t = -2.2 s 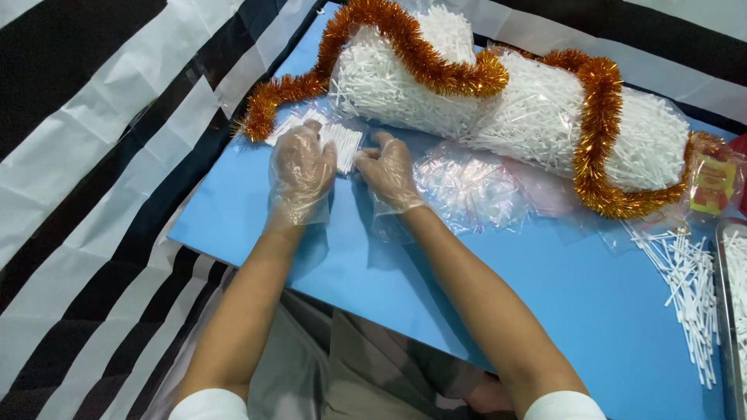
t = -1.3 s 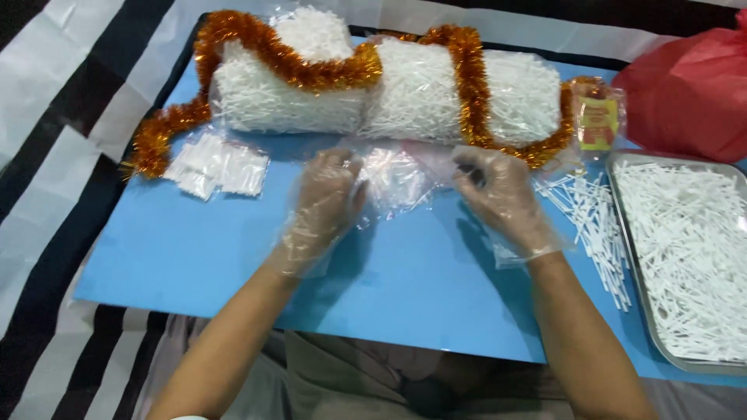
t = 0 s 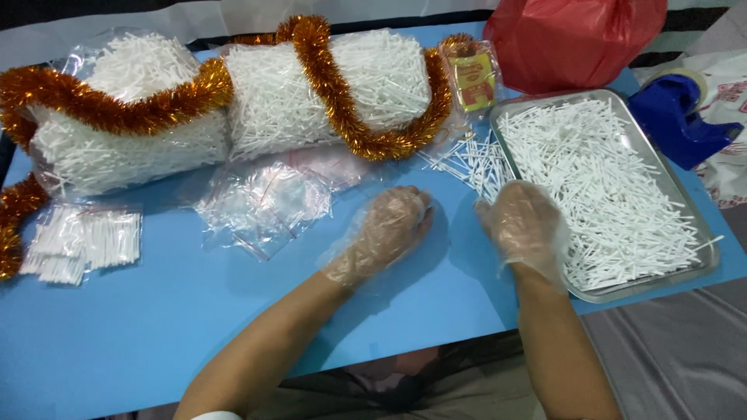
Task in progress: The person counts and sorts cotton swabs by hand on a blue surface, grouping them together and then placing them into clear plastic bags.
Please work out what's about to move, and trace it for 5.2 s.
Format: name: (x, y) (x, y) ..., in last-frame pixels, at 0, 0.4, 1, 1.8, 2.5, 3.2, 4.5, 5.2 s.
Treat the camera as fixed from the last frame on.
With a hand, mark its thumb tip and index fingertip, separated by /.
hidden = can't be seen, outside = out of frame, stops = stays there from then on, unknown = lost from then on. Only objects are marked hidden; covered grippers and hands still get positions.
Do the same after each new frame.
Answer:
small bunch of white cotton swabs: hidden hidden (460, 179) (458, 181) (460, 182) (438, 177) (343, 178) (350, 181)
left hand: (429, 212)/(421, 212) (449, 210)/(444, 204) (449, 183)/(450, 175) (460, 187)/(459, 177) (457, 181)/(462, 175) (437, 166)/(449, 164) (344, 164)/(359, 162) (356, 169)/(366, 169)
right hand: (496, 203)/(513, 201) (486, 193)/(499, 194) (459, 189)/(467, 196) (456, 197)/(460, 207) (452, 195)/(462, 215) (460, 184)/(461, 181) (349, 185)/(355, 199) (365, 190)/(363, 196)

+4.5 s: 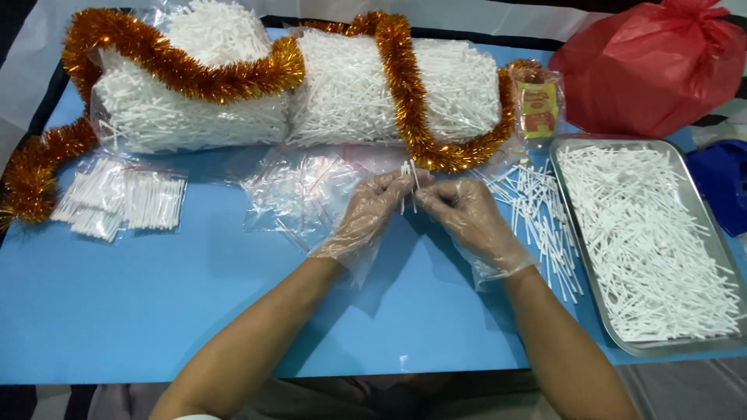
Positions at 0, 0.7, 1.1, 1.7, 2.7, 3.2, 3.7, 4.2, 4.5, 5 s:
small bunch of white cotton swabs: (409, 184) (411, 188) (417, 189) (423, 189) (421, 192) (414, 195) (418, 198) (419, 189) (434, 211) (434, 208)
left hand: (417, 172)/(429, 172) (422, 178)/(427, 179) (429, 175)/(437, 174) (438, 186)/(440, 190) (424, 189)/(423, 214) (433, 178)/(440, 182) (430, 178)/(439, 177) (422, 184)/(427, 193) (439, 204)/(432, 225) (445, 203)/(448, 228)
right hand: (412, 193)/(413, 207) (429, 202)/(422, 207) (421, 194)/(414, 207) (419, 201)/(415, 213) (432, 210)/(430, 220) (416, 203)/(416, 224) (414, 204)/(417, 219) (442, 203)/(436, 209) (441, 199)/(442, 196) (446, 201)/(434, 185)

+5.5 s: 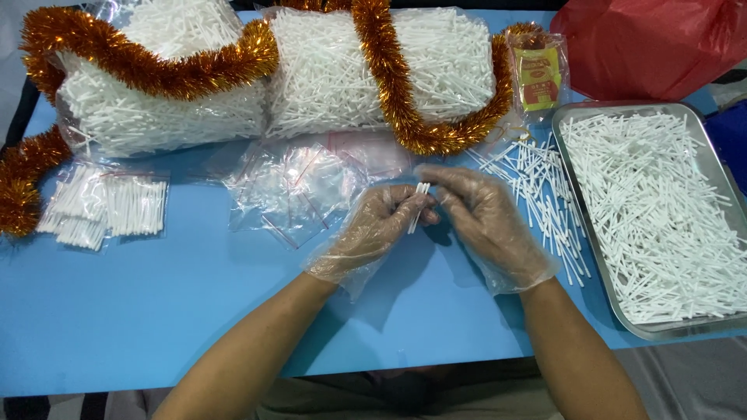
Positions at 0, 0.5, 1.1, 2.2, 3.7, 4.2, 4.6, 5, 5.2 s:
small bunch of white cotton swabs: (418, 204) (420, 204) (417, 203) (418, 200) (387, 227) (384, 237) (387, 242) (386, 249) (386, 249)
left hand: (436, 191)/(443, 215) (428, 195)/(437, 201) (425, 193)/(436, 202) (427, 191)/(439, 198) (395, 229)/(385, 211) (384, 238)/(380, 217) (384, 237)/(384, 220) (398, 211)/(394, 199) (425, 232)/(430, 223)
right hand: (441, 189)/(416, 175) (497, 225)/(503, 206) (511, 202)/(518, 210) (431, 189)/(421, 172) (405, 249)/(417, 241) (405, 241)/(412, 248) (396, 240)/(396, 245) (491, 188)/(494, 183) (519, 238)/(531, 228)

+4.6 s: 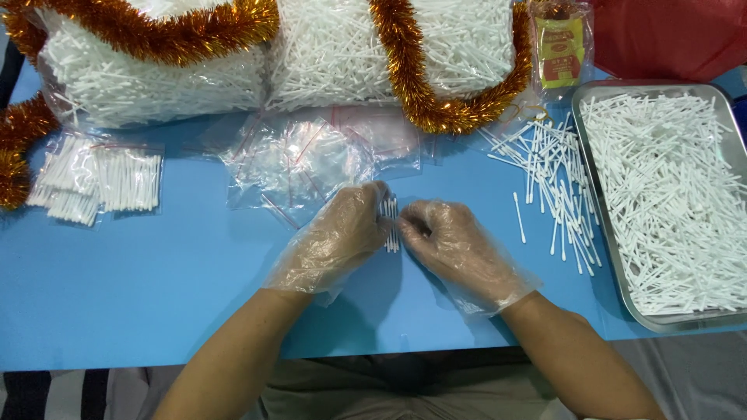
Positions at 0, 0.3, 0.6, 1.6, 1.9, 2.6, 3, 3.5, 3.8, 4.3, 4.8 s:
small bunch of white cotton swabs: hidden hidden hidden hidden (510, 203) (487, 175) (471, 154) (448, 150) stops
left hand: (387, 218)/(387, 200) (403, 192)/(400, 179) (432, 215)/(437, 206) (500, 225)/(498, 218) (501, 214)/(499, 210) (483, 196)/(485, 195) (466, 171)/(470, 173) (449, 165)/(451, 166) (451, 174)/(453, 175) (446, 172)/(452, 181) (444, 172)/(449, 178)
right hand: (400, 222)/(400, 227) (504, 170)/(507, 165) (531, 224)/(543, 214) (565, 196)/(559, 193) (522, 191)/(538, 196) (537, 175)/(533, 183) (507, 184)/(491, 185) (448, 158)/(444, 166) (446, 161)/(446, 169) (449, 254)/(454, 241) (465, 162)/(460, 168)

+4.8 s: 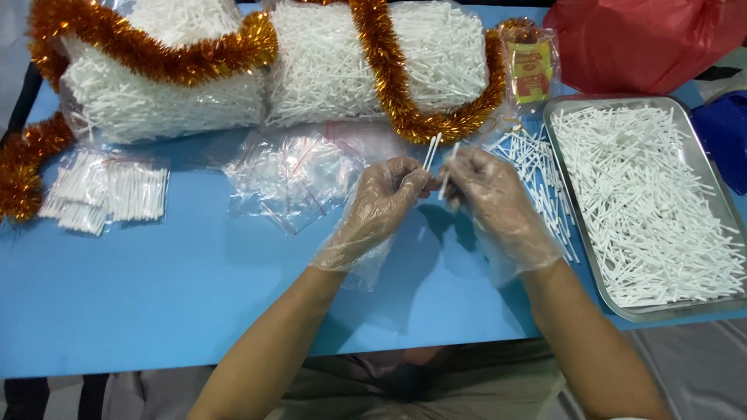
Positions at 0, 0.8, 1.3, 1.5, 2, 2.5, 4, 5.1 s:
small bunch of white cotton swabs: (430, 156) (439, 165) (443, 164) (445, 168) (490, 173) (490, 167) (467, 147) (474, 146)
left hand: (429, 171)/(434, 178) (442, 177)/(446, 183) (445, 182)/(447, 184) (448, 181)/(448, 188) (489, 184)/(492, 192) (492, 182)/(493, 188) (472, 160)/(476, 162) (476, 157)/(478, 160)
right hand: (447, 163)/(444, 170) (443, 160)/(436, 166) (431, 164)/(429, 174) (459, 155)/(458, 167) (509, 181)/(509, 168) (508, 179)/(504, 182) (480, 154)/(479, 169) (464, 164)/(466, 172)

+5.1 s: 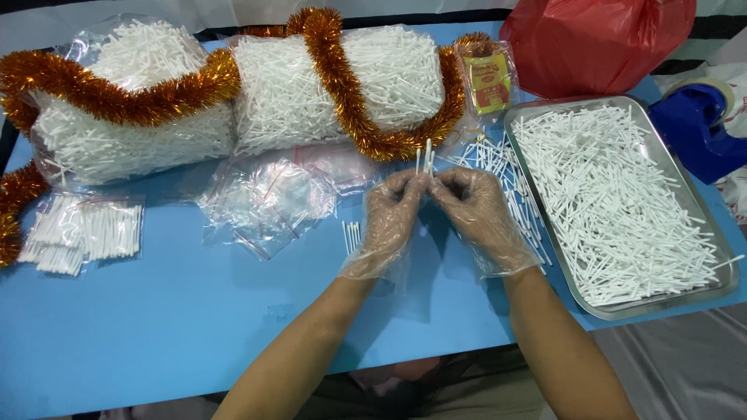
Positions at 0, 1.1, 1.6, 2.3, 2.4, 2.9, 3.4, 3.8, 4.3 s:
small bunch of white cotton swabs: (426, 162) (442, 176) (438, 176) (440, 185) (440, 186) (411, 215) (391, 229) (381, 235) (374, 250)
left hand: (430, 172)/(433, 175) (443, 182)/(451, 187) (443, 183)/(455, 186) (452, 179)/(460, 201) (449, 182)/(458, 205) (383, 195)/(375, 187) (341, 241)/(341, 237) (339, 243)/(339, 240) (358, 244)/(360, 235)
right hand: (417, 181)/(420, 188) (452, 167)/(446, 134) (443, 173)/(434, 158) (434, 175)/(435, 185) (426, 175)/(429, 187) (388, 209)/(397, 223) (387, 220)/(394, 215) (380, 231)/(382, 224) (426, 206)/(426, 202)

